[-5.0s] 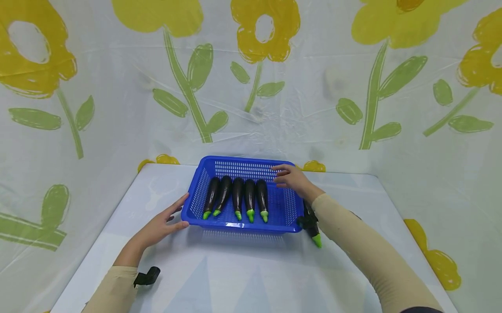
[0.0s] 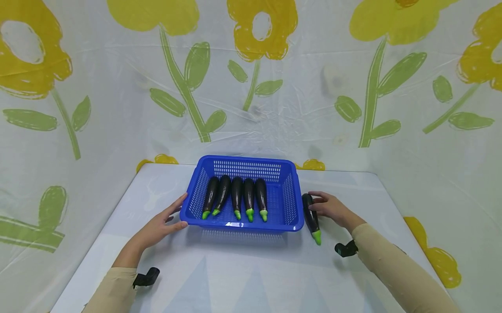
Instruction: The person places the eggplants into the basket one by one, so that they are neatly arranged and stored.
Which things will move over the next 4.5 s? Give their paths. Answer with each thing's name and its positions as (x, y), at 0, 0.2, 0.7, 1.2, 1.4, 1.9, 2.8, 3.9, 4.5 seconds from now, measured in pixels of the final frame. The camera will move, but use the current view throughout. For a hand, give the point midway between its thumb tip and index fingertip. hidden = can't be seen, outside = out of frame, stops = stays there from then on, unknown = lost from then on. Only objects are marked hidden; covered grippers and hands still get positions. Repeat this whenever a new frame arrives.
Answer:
dark purple eggplant with green stem: (311, 218) (311, 216) (314, 208) (314, 202) (313, 200) (312, 194) (301, 188) (279, 185) (273, 190)
right hand: (308, 201) (310, 198) (312, 191) (312, 185) (312, 183) (310, 178) (300, 171) (278, 169) (272, 172)

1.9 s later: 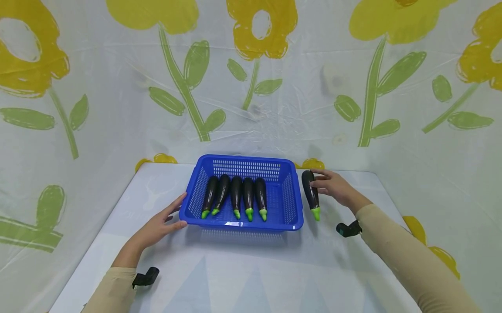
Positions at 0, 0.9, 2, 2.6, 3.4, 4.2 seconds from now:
dark purple eggplant with green stem: (311, 194) (300, 187) (279, 185) (272, 189) (271, 191) (271, 195)
right hand: (310, 177) (299, 171) (278, 168) (271, 172) (268, 175) (268, 179)

